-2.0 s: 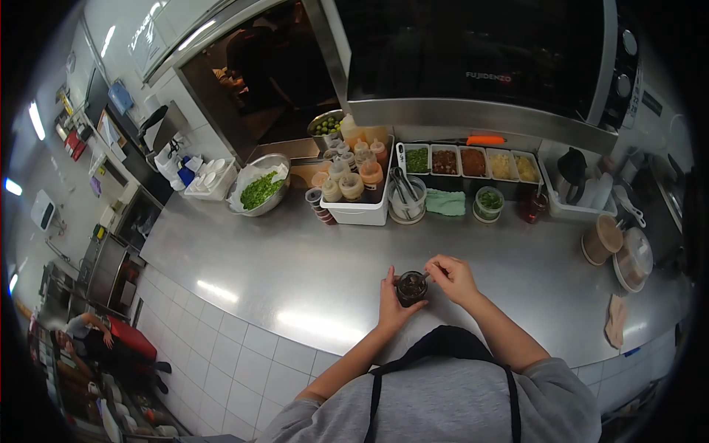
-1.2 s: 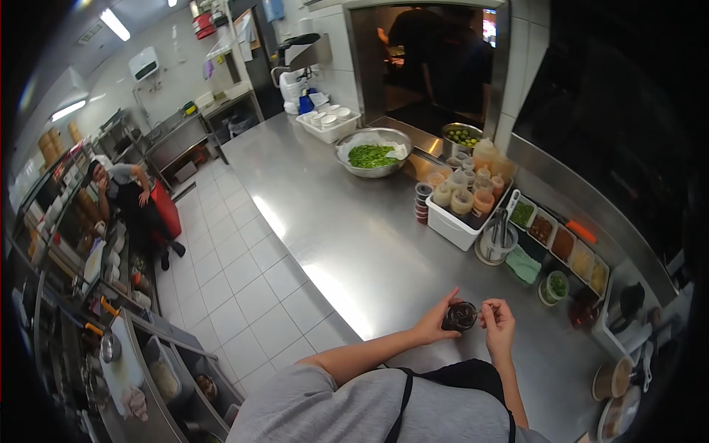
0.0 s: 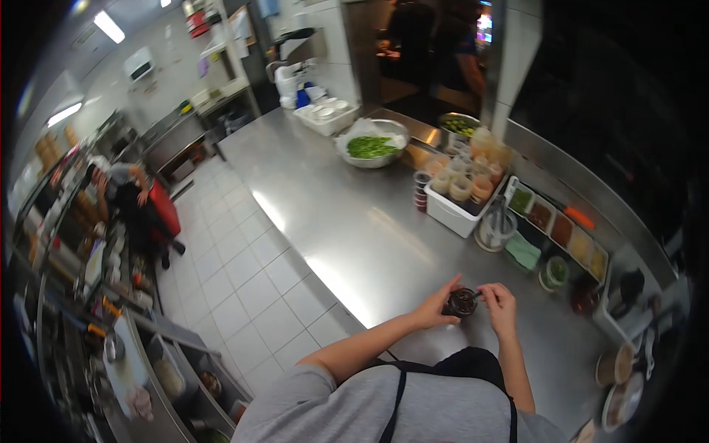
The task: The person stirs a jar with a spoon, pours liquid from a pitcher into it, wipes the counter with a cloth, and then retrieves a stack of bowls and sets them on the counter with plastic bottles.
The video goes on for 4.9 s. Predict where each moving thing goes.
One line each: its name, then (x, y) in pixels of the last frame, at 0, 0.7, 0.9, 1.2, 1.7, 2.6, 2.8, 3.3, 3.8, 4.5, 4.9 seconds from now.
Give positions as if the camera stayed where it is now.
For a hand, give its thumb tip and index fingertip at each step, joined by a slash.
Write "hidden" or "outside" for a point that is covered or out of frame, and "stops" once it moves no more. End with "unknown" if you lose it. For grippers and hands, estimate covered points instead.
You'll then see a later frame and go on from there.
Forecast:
right hand: (490, 287)/(484, 290) (489, 287)/(486, 286) (482, 293)/(479, 292) (477, 299)/(476, 297) (490, 287)/(487, 288) (484, 287)/(483, 289) (470, 303)/(471, 301) (465, 303)/(468, 302) (471, 299)/(471, 295) (480, 283)/(480, 287) (488, 291)/(490, 290)

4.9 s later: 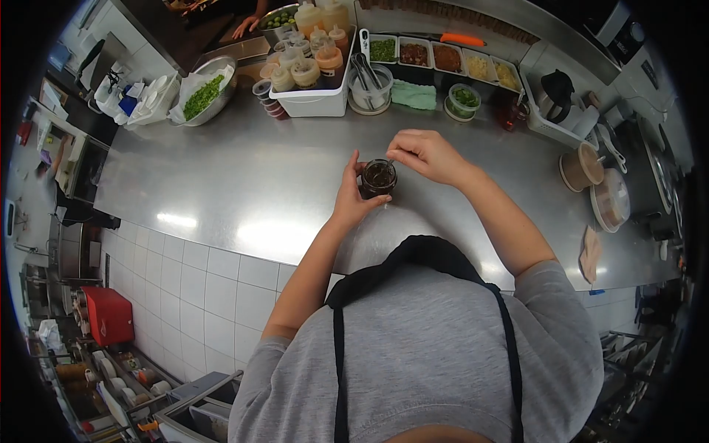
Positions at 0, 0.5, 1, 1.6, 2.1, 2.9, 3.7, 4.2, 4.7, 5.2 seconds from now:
glass jar of dark sauce: (378, 178) (379, 178) (378, 178) (382, 176) (381, 176) (459, 138) (491, 108) stops
small metal spoon: (388, 165) (390, 165) (377, 170) (380, 162) (378, 161) hidden (501, 94) stops
peach cloth: (589, 254) (589, 254) (589, 254) (589, 254) (589, 254) (589, 254) (589, 254) (488, 201) (404, 155) (455, 123)
left hand: (386, 198)/(354, 151) (392, 199)/(353, 153) (398, 190)/(350, 154) (395, 192)/(353, 151) (397, 193)/(353, 151) (330, 201)/(294, 172) (314, 213)/(292, 191) (315, 214)/(298, 192) stops
right hand: (392, 157)/(395, 154) (395, 157)/(397, 156) (381, 164)/(382, 164) (378, 158)/(386, 156) (380, 161)/(386, 153) (453, 146)/(480, 118) (584, 211)/(595, 210) (482, 225)/(484, 209) (419, 160)/(406, 149) (471, 128)/(460, 119)

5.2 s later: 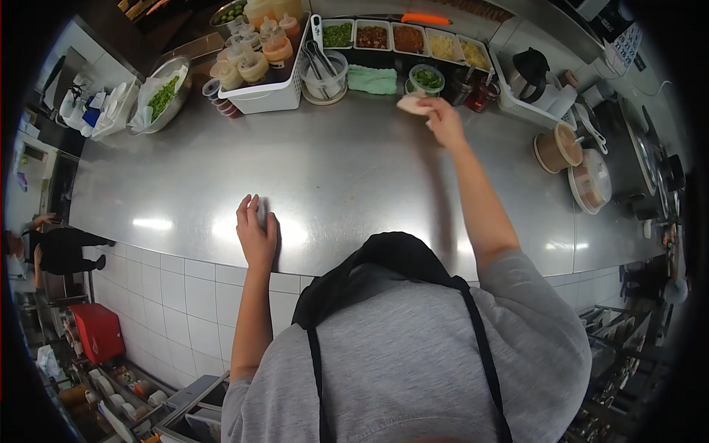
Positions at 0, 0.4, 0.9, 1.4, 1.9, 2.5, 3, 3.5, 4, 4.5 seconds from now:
peach cloth: (417, 107) (430, 115) (312, 157) (259, 281) (277, 267) (262, 166) (271, 182) stops
left hand: (270, 215)/(257, 197) (269, 214)/(256, 197) (213, 302)/(191, 306) (291, 369)/(276, 369) (286, 346)/(276, 343) (261, 358)/(257, 354) (239, 340)/(235, 337) (248, 340)/(243, 338) (247, 339)/(243, 336) (246, 335)/(242, 332)
right hand: (434, 111)/(422, 102) (437, 129)/(425, 114) (326, 162)/(313, 157) (284, 290)/(257, 277) (295, 274)/(279, 274) (264, 166)/(260, 153) (355, 46)/(354, 38) (337, 9)/(338, 13) (346, 2)/(346, 9) outside/(348, 8)

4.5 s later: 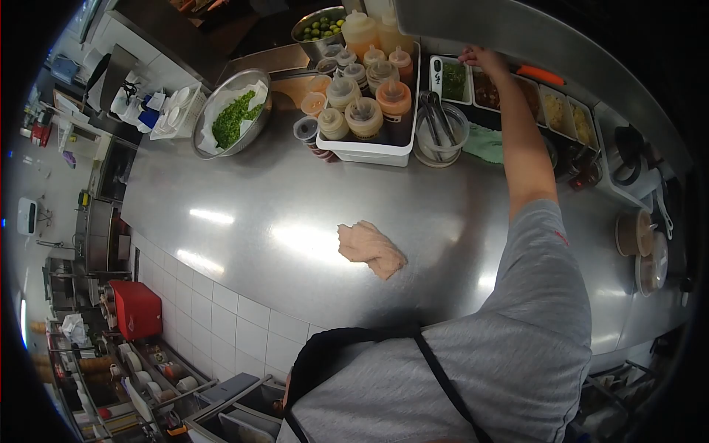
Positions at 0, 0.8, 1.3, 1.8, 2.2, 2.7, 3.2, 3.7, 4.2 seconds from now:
peach cloth: (371, 248) (349, 244) (171, 227) (181, 207) (145, 194) (142, 200) stops
left hand: (310, 369)/(305, 364) (296, 359)/(290, 354) (260, 368)/(260, 367) (236, 356)/(237, 356) (177, 334)/(180, 336) (173, 327)/(175, 329) (150, 282)/(152, 282) (152, 288)/(154, 289) (104, 246)/(104, 247)
right hand: (465, 39)/(462, 47) (348, 270)/(336, 249) (156, 221)/(155, 215) (178, 218)/(176, 208) (143, 195)/(143, 194) (140, 203)/(140, 198) (114, 190)/(116, 188) (102, 225)/(104, 223) (115, 194)/(117, 192)

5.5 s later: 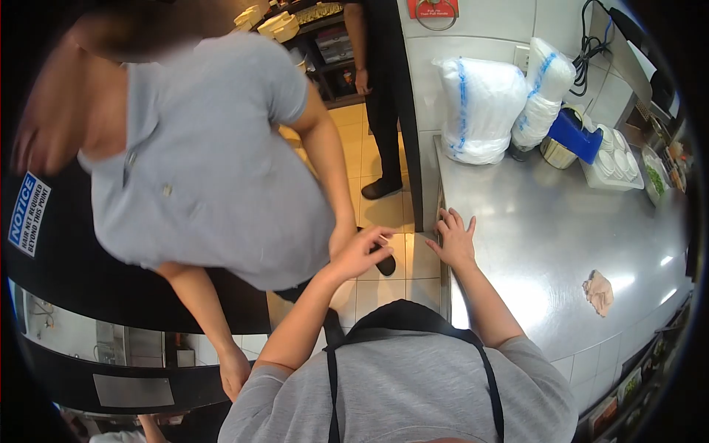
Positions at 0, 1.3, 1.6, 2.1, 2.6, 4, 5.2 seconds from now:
left hand: (390, 250)/(393, 234) (309, 237)/(306, 238) (307, 211)/(306, 213) (301, 212)/(300, 215) (274, 151)/(273, 151) (290, 52)/(288, 51) (271, 77)/(271, 80)
right hand: (432, 242)/(439, 229) (399, 201)/(402, 200) (367, 160)/(371, 160) (359, 144)/(363, 144) (335, 114)/(340, 115) (290, 57)/(289, 59) (274, 56)/(276, 59)

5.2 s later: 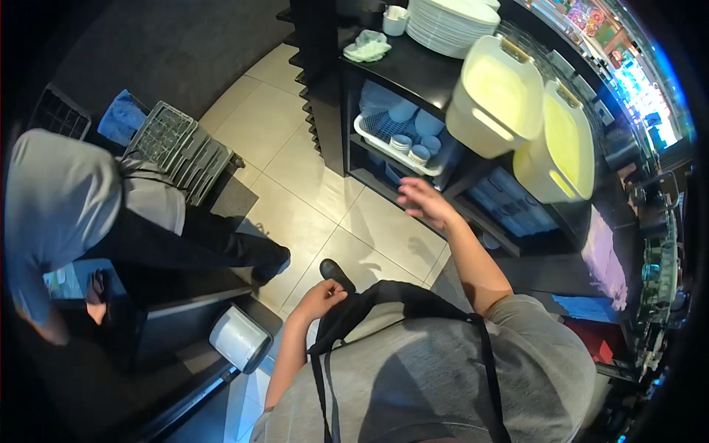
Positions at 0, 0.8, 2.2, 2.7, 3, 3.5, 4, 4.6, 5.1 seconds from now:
stack of white bowls: (429, 123) hidden (386, 160) (353, 205) (342, 209) (340, 203) (346, 195) (355, 178) (363, 160)
stack of white bowls: (402, 111) (402, 111) (402, 111) (402, 111) (402, 111) (403, 111) (398, 107) (401, 109) (403, 131)
left hand: (347, 291)/(340, 292) (329, 216)/(324, 215) (364, 120)/(379, 128) (324, 175)/(350, 184) (316, 182)/(341, 190) (313, 177)/(338, 185) (320, 169)/(341, 177) (330, 153)/(351, 160) (341, 137)/(357, 143)
right hand: (406, 188)/(402, 183) (453, 127)/(449, 124) (395, 139)/(393, 135) (436, 122)/(441, 120) (424, 117)/(429, 114) (428, 120)/(436, 116) (426, 128)/(437, 122) (422, 125)/(431, 121) (420, 147)/(417, 145)

